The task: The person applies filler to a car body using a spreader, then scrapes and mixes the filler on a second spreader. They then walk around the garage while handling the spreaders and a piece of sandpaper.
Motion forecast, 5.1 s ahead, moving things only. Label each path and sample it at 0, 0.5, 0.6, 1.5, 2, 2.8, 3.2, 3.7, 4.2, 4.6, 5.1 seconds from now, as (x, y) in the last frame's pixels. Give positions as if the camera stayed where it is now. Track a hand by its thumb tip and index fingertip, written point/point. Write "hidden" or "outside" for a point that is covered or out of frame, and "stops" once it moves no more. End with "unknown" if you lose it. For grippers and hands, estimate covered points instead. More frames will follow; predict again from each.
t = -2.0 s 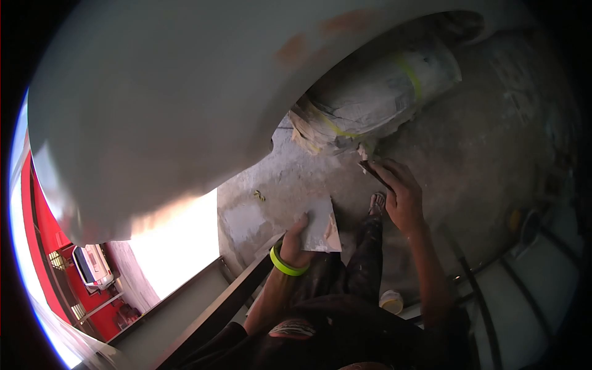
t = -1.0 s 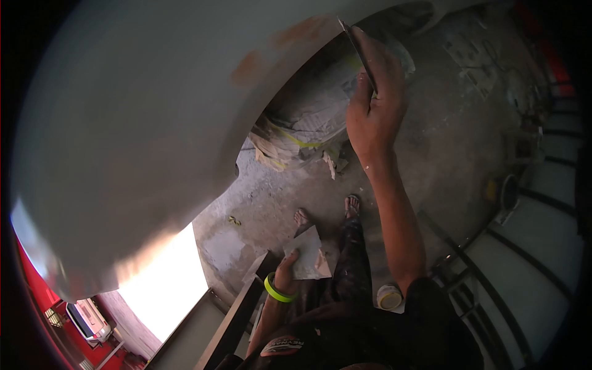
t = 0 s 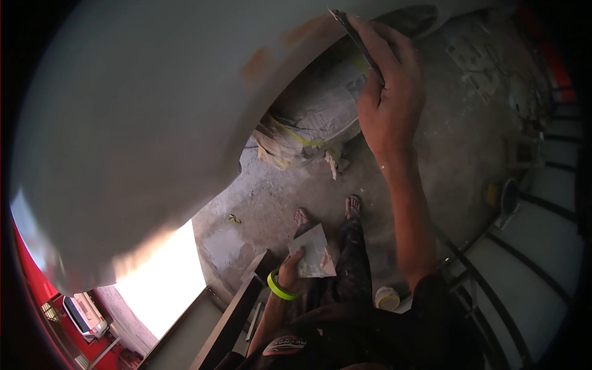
light metal spreader with pink filler: (313, 253) (312, 252) (313, 253) (312, 249) (279, 260) (324, 264) (421, 258) (452, 261) (449, 260) (478, 247) (525, 152)
dark stained spreader: (357, 46) (356, 68) (358, 51) (325, 143) (295, 247) (375, 247) (430, 233) (455, 224) (470, 219) (510, 212) (537, 168)
left hand: (300, 250)/(313, 242) (300, 250)/(313, 243) (301, 249)/(315, 244) (296, 243)/(311, 236) (265, 257)/(282, 246) (320, 276)/(320, 257) (425, 276)/(421, 243) (469, 275)/(449, 230) (469, 244)/(458, 213) (510, 225)/(495, 204) (526, 146)/(521, 137)
right hand: (371, 66)/(357, 23) (372, 88)/(348, 45) (373, 71)/(357, 27) (327, 154)/(308, 128) (316, 260)/(286, 255) (385, 247)/(386, 234) (438, 234)/(432, 220) (449, 240)/(452, 223) (461, 238)/(459, 216) (501, 227)/(499, 206) (543, 164)/(536, 152)

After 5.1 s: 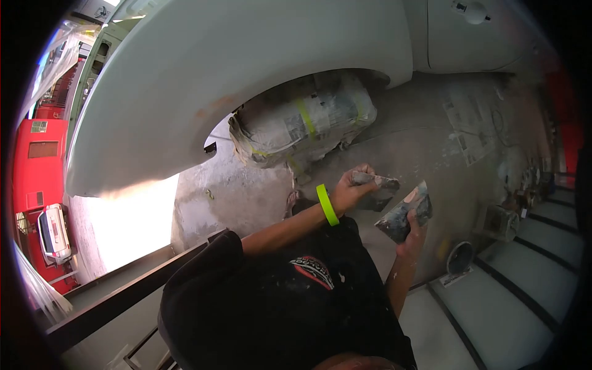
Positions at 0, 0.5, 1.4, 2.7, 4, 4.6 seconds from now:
light metal spreader with pink filler: (377, 191) (428, 200) (490, 139) (539, 141) (572, 158) (571, 175)
dark stained spreader: (405, 213) (442, 177) (511, 172) (541, 133) (572, 147) (571, 166)
left hand: (377, 186)/(378, 178) (445, 192)/(439, 168) (500, 132)/(495, 139) (541, 132)/(534, 134) (575, 148)/(570, 149) (573, 167)/(570, 176)
right hand: (411, 210)/(415, 199) (435, 185)/(443, 172) (517, 180)/(513, 175) (541, 143)/(538, 145) (571, 152)/(570, 153) (572, 175)/(571, 175)

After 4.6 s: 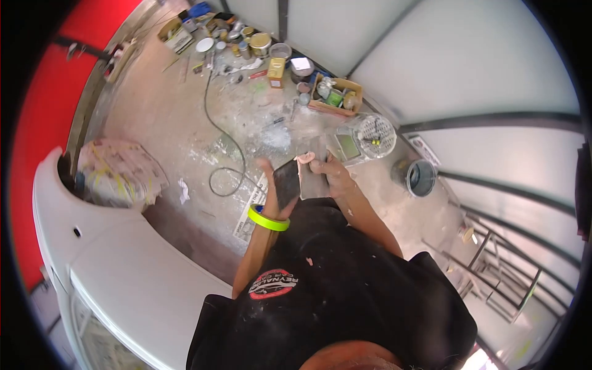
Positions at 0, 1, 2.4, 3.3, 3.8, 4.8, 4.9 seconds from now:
light metal spreader with pink filler: (314, 170) (361, 80) (189, 35) (90, 57) (68, 66) (42, 131) (42, 135)
dark stained spreader: (287, 183) (301, 78) (137, 75) (85, 66) (67, 74) (46, 111) (43, 115)
left hand: (269, 158)/(307, 156) (290, 78)/(291, 75) (126, 76)/(130, 75) (81, 62)/(84, 59) (65, 71)/(67, 69) (42, 133)/(42, 135) (41, 137)/(42, 139)
right hand: (311, 165)/(302, 153) (359, 77)/(359, 77) (182, 30)/(185, 33) (89, 54)/(90, 55) (82, 47)/(82, 50) (45, 109)/(45, 110) (42, 114)/(42, 116)

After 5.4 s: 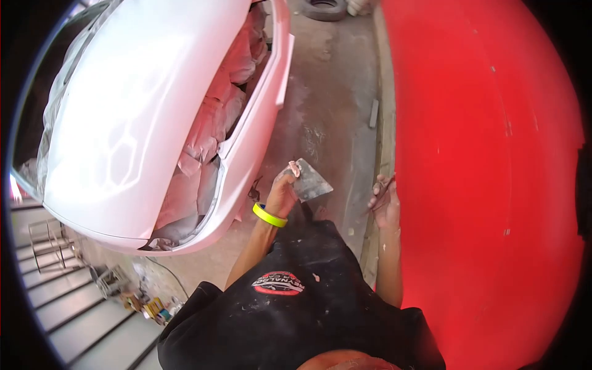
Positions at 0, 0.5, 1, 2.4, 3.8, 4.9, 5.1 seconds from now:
light metal spreader with pink filler: (310, 181) (299, 88) (323, 30) outside outside (329, 4) (330, 6)
dark stained spreader: (382, 192) (363, 82) (348, 19) outside outside outside (309, 0)
left hand: (295, 177)/(299, 171) (307, 62)/(317, 73) (322, 17)/(328, 18) outside outside (307, 2)/(318, 4) (307, 4)/(318, 6)
right hand: (396, 185)/(383, 172) (380, 73)/(349, 74) (352, 14)/(345, 16) outside outside outside outside/(310, 1)

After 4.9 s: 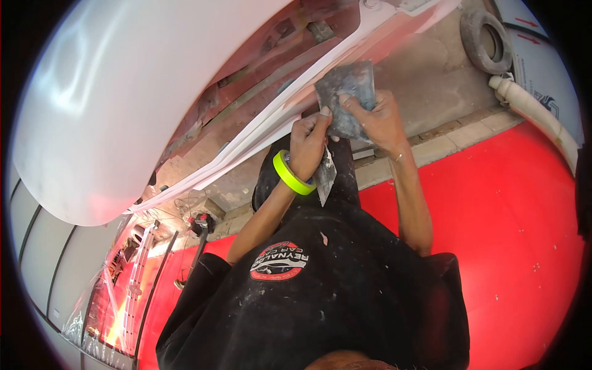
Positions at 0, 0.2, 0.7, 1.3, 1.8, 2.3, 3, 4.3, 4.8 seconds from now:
light metal spreader with pink filler: (325, 176) (320, 180) (306, 189) (294, 210) (294, 208) stops
dark stained spreader: (347, 100) (340, 106) (325, 117) (304, 139) (310, 137) (310, 134) (313, 134) (316, 138) (326, 137)
left hand: (327, 111)/(338, 130) (322, 115)/(333, 134) (307, 126)/(319, 147) (299, 164)/(300, 175) (302, 162)/(304, 170) (301, 160)/(301, 169) (304, 161)/(304, 163) (304, 161)/(305, 165) (308, 155)/(312, 167)
right hand: (344, 98)/(343, 107) (338, 103)/(337, 112) (322, 116)/(322, 126) (348, 97)/(344, 92) (355, 48)/(356, 60) (365, 56)/(363, 68) (407, 87)/(400, 86) (351, 69)/(355, 68) (409, 102)/(403, 92)

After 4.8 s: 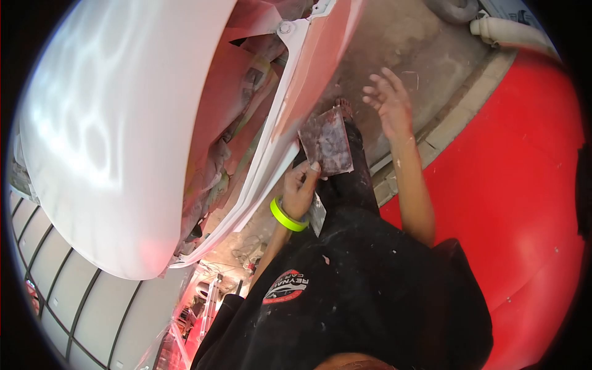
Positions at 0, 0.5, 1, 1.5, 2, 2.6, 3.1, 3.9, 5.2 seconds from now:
light metal spreader with pink filler: (316, 214) (319, 204) (321, 209) (317, 209) (316, 213) (293, 226) (292, 217) (330, 200) (341, 192)
dark stained spreader: (327, 143) (328, 131) (360, 115) (350, 116) (356, 116) (335, 121) (332, 130) (380, 66) (335, 30)
left hand: (316, 164)/(325, 174) (323, 154)/(327, 166) (326, 158)/(332, 161) (331, 165)/(332, 166) (323, 165)/(330, 172) (300, 184)/(308, 185) (299, 170)/(310, 176) (340, 143)/(349, 146) (347, 136)/(354, 139)
right hand: (386, 80)/(377, 75) (339, 121)/(328, 118) (369, 97)/(357, 97) (357, 97)/(345, 95) (360, 96)/(350, 97) (337, 101)/(329, 95) (336, 115)/(329, 112) (383, 48)/(378, 50) (331, 18)/(335, 20)

